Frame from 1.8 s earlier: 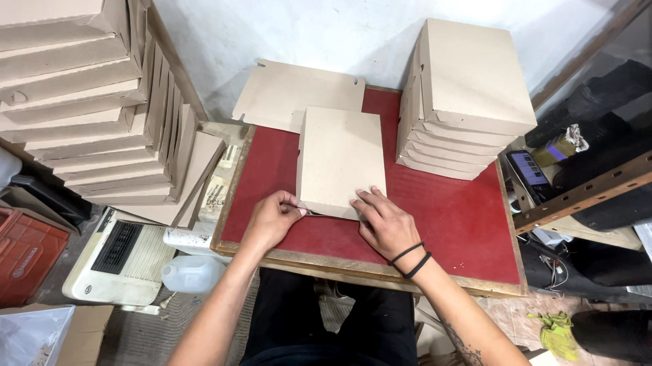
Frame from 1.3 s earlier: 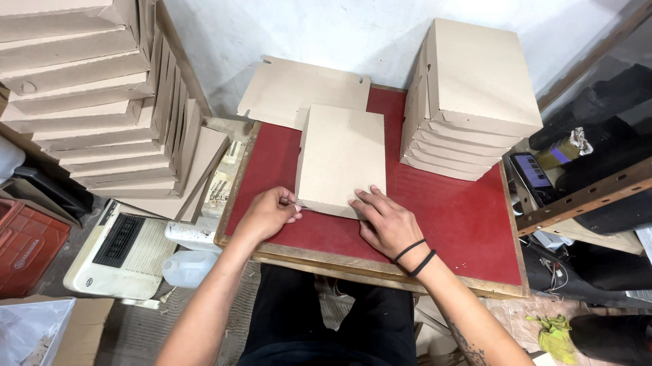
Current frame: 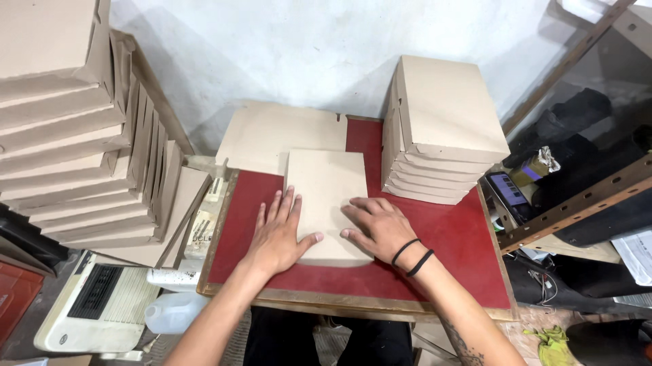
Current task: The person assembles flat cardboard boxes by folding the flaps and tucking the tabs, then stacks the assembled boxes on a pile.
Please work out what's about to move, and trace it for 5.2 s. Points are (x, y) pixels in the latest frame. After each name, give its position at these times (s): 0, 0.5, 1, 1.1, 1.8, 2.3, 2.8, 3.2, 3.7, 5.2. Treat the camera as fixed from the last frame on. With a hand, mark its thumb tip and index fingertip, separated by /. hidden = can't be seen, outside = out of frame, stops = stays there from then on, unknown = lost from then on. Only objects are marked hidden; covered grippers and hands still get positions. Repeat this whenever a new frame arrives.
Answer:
notched cardboard box lid: (326, 203) (329, 219) (327, 218) (326, 220) (325, 222) (362, 145) (487, 61) (460, 97) stops
left hand: (322, 233)/(300, 200) (331, 205)/(308, 176) (331, 198)/(307, 172) (330, 198)/(307, 173) (295, 189)/(288, 188) (320, 173)/(304, 128) (448, 110)/(426, 62) (435, 120)/(426, 99) (433, 136)/(446, 121) (420, 173)/(394, 147)
right hand: (346, 231)/(344, 208) (340, 226)/(340, 200) (336, 218)/(336, 193) (339, 216)/(337, 195) (343, 289)/(343, 245) (392, 225)/(389, 211) (503, 140)/(504, 120) (478, 158)/(488, 131) (431, 228)/(436, 207) (465, 182)/(480, 169)

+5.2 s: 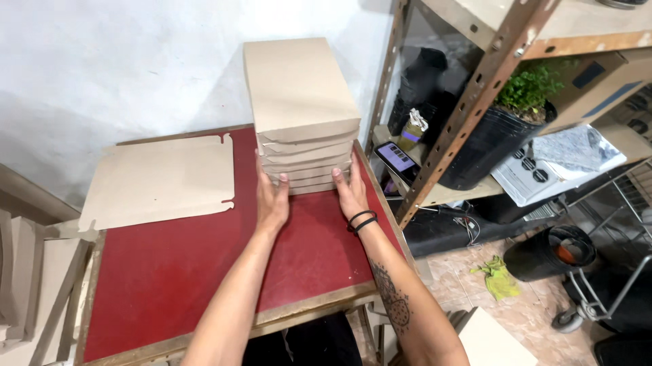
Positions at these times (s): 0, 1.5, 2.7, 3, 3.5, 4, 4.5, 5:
flat die-cut cardboard sheet: (160, 181) (160, 181) (177, 267) (163, 261) (138, 174) (191, 227) (185, 240) (178, 240)
left hand: (283, 172)/(260, 151) (263, 158)/(250, 134) (234, 350)/(232, 304) (170, 299)/(174, 301) outside/(25, 220) (193, 292)/(195, 278) (187, 305)/(187, 296) (198, 312)/(192, 284)
right hand: (335, 166)/(353, 148) (346, 152)/(352, 144) (259, 272)/(251, 263) (267, 261)/(255, 244) (267, 259)/(260, 238) (263, 249)/(261, 229) (246, 263)/(226, 254) (236, 262)/(218, 254)

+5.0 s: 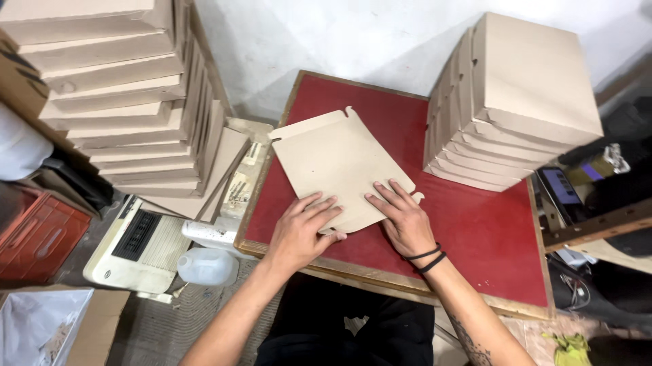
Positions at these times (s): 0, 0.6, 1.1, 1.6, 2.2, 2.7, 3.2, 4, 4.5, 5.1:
notched cardboard box lid: (536, 75) (536, 75) (536, 75) (536, 75) (536, 75) (535, 69) (492, 43) (368, 144) (374, 140) (357, 123)
flat die-cut cardboard sheet: (341, 171) (422, 270) (527, 335) outside (561, 345) stops
left hand: (342, 239)/(344, 214) (419, 360)/(422, 346) outside outside (460, 214)/(468, 199) (519, 98)/(488, 84) (414, 121)/(412, 94) (371, 201)/(363, 161) (372, 195)/(360, 154) (356, 175)/(341, 140)
right hand: (380, 213)/(368, 198) (516, 302)/(516, 286) outside outside (578, 271)/(579, 260) (592, 128)/(609, 111) (538, 151)/(566, 131) (399, 194)/(416, 165) (392, 190)/(415, 161) (400, 194)/(413, 160)

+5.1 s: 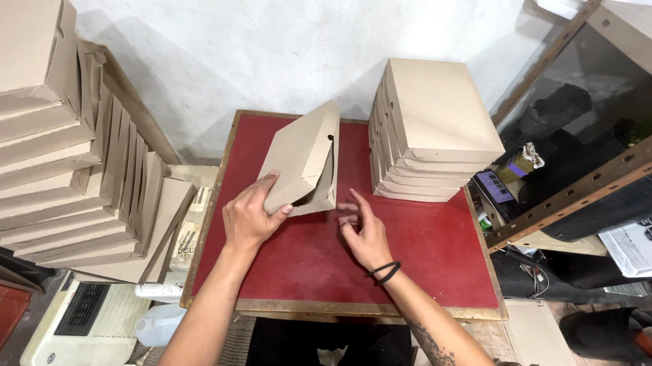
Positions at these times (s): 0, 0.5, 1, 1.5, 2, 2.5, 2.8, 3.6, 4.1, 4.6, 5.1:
notched cardboard box lid: (297, 158) (295, 156) (214, 141) (257, 169) (290, 200) (305, 207) (299, 201) (296, 239) (301, 263) (313, 270) (314, 270)
cardboard box base tray: (321, 195) (321, 200) (323, 172) (416, 106) (411, 107) stops
left hand: (297, 212)/(280, 178) (287, 204)/(269, 178) (201, 180)/(182, 172) (227, 199)/(199, 185) (245, 229)/(222, 207) (253, 227)/(245, 212) (276, 259)/(275, 253) (277, 232)/(283, 222) (291, 190)/(297, 182) (292, 192)/(295, 188) (294, 188)/(298, 188)
right hand: (345, 222)/(353, 187) (340, 225)/(347, 195) (368, 223)/(373, 194) (419, 189)/(428, 166) (340, 230)/(336, 217) (362, 220)/(356, 211) (347, 222)/(339, 210) (350, 214)/(341, 202) (329, 199)/(322, 186) (308, 193)/(305, 191) (311, 193)/(307, 192)

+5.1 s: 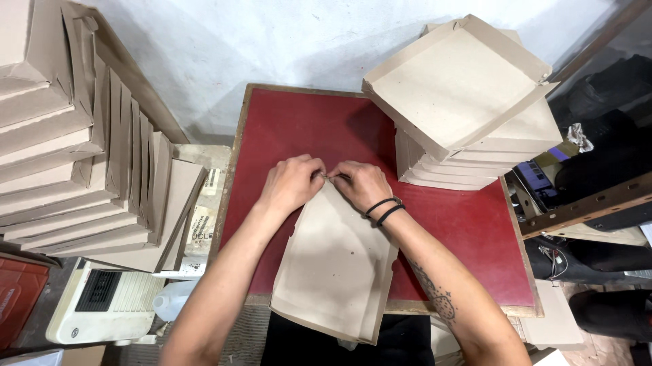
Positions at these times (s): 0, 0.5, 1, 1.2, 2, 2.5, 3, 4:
notched cardboard box lid: (336, 260) (333, 262) (332, 259) (326, 259) (332, 240) (344, 244) (353, 247) (356, 250)
left hand: (318, 177)/(321, 175) (321, 170)/(323, 172) (302, 177)/(304, 169) (312, 184)/(313, 179) (294, 232)/(301, 222) (304, 187)/(309, 175) (311, 180)/(316, 175) (312, 177)/(319, 179)
right hand: (336, 181)/(331, 180) (338, 180)/(335, 181) (339, 180)/(335, 174) (342, 179)/(337, 168) (346, 187)/(342, 166) (338, 184)/(330, 174) (327, 183)/(325, 177) (332, 183)/(331, 184)

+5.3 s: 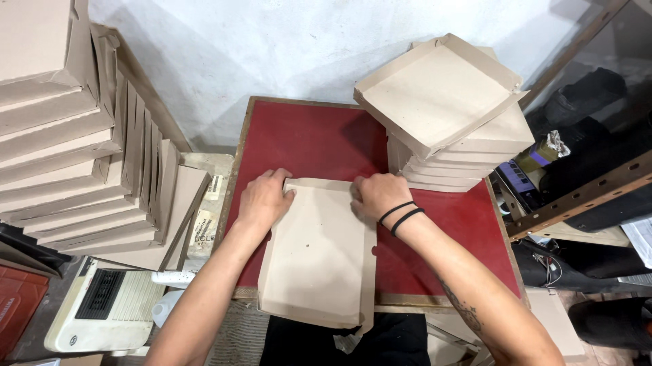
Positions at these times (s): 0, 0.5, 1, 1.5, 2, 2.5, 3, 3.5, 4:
notched cardboard box lid: (319, 252) (329, 265) (325, 268) (321, 271) (321, 270) (315, 229) (336, 254) (341, 261) (343, 262)
left hand: (291, 193)/(288, 177) (311, 188)/(315, 182) (314, 187)/(320, 183) (317, 185)/(320, 182) (308, 185)/(311, 180) (291, 198)/(287, 179) (312, 205)/(306, 176) (300, 191)/(309, 186) (302, 190)/(309, 189)
right hand: (357, 200)/(364, 196) (327, 186)/(322, 179) (330, 188)/(326, 186) (333, 192)/(328, 190) (337, 191)/(334, 186) (369, 193)/(368, 190) (334, 201)/(329, 189) (319, 193)/(315, 189) (319, 196)/(317, 195)

